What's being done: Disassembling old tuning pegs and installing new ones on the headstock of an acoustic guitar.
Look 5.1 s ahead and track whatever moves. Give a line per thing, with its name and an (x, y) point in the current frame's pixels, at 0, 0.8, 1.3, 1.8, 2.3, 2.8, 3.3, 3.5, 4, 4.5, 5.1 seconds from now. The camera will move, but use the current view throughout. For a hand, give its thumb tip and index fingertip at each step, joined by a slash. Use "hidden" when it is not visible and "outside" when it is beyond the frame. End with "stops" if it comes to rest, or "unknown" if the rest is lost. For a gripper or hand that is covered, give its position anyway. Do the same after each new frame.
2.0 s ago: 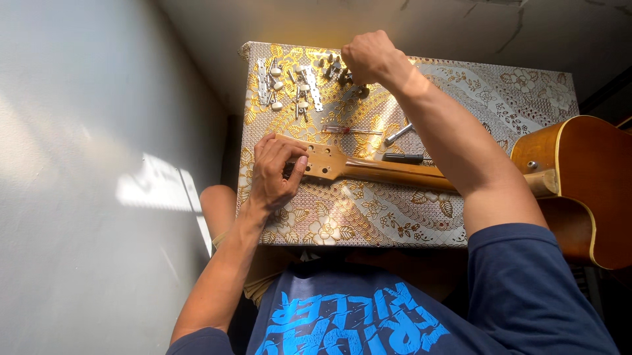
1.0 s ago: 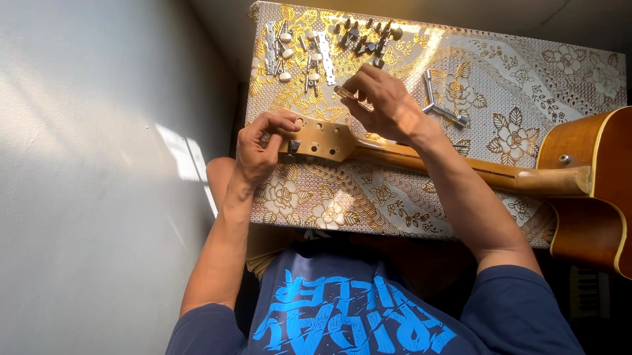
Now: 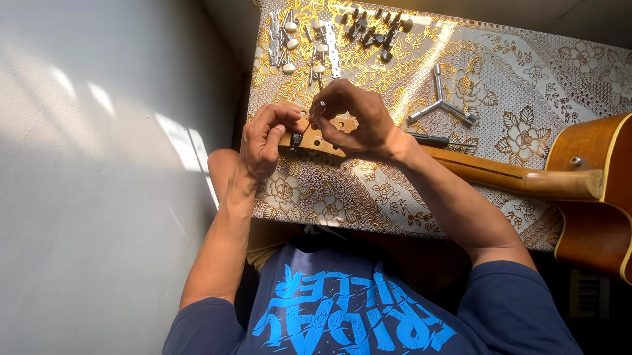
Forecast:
small screwdriver with clear red handle: (313, 119) (304, 123) (304, 117) (305, 119) hidden hidden hidden (290, 117) (298, 122) (298, 123) (303, 124)
left hand: (282, 126)/(301, 122) (302, 142)/(299, 130) (302, 138)/(297, 135) (302, 137)/(297, 135) (300, 137)/(296, 131) (298, 138)/(295, 127) (299, 138)/(296, 132) (301, 140)/(296, 135) stops
right hand: (317, 118)/(313, 106) (301, 124)/(301, 115) (302, 120)/(299, 111) (301, 117)/(298, 111) (311, 88)/(303, 123) (309, 86)/(309, 127) (301, 97)/(297, 115) (292, 107)/(291, 97) (297, 114)/(295, 107) (296, 113)/(296, 107) (303, 120)/(296, 112)

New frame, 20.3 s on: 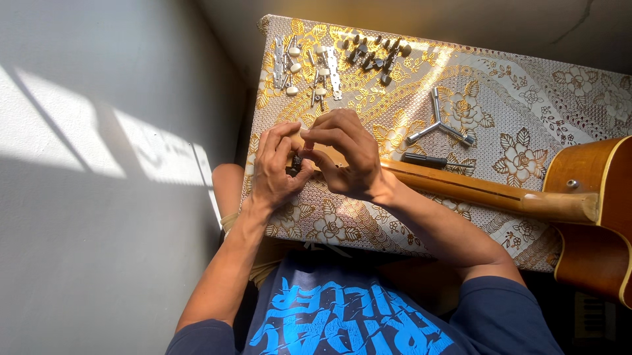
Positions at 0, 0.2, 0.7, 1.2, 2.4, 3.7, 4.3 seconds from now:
right hand: (302, 149)/(300, 136) (304, 147)/(308, 125) (306, 146)/(308, 123) (309, 144)/(306, 122) (309, 142)/(300, 135) stops

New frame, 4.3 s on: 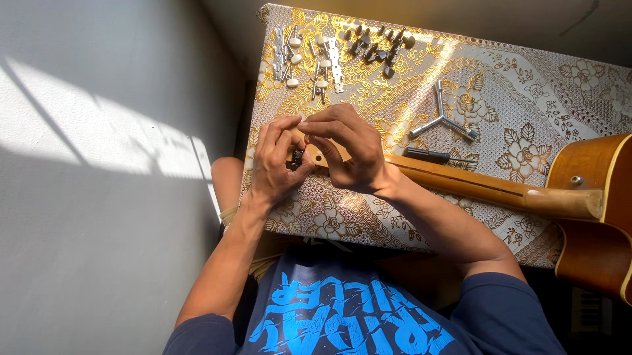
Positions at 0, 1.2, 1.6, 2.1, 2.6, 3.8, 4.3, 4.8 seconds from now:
small screwdriver with clear red handle: (306, 139) (361, 131) stops
black tuning peg: (296, 157) (296, 157) (299, 156) (299, 155) (308, 142) (308, 143) (323, 133) (417, 46)
left hand: (306, 154)/(299, 151) (305, 153)/(301, 151) (288, 145)/(298, 148) (287, 143)/(297, 148) (300, 142)/(299, 153) (300, 139)/(300, 155) (310, 141)/(304, 148) (301, 144)/(297, 138)
right hand: (309, 136)/(299, 131) (313, 153)/(308, 154) (305, 157)/(308, 158) (302, 159)/(298, 152) (310, 148)/(304, 138) (314, 136)/(313, 126) (325, 124)/(331, 99) (417, 45)/(407, 19)

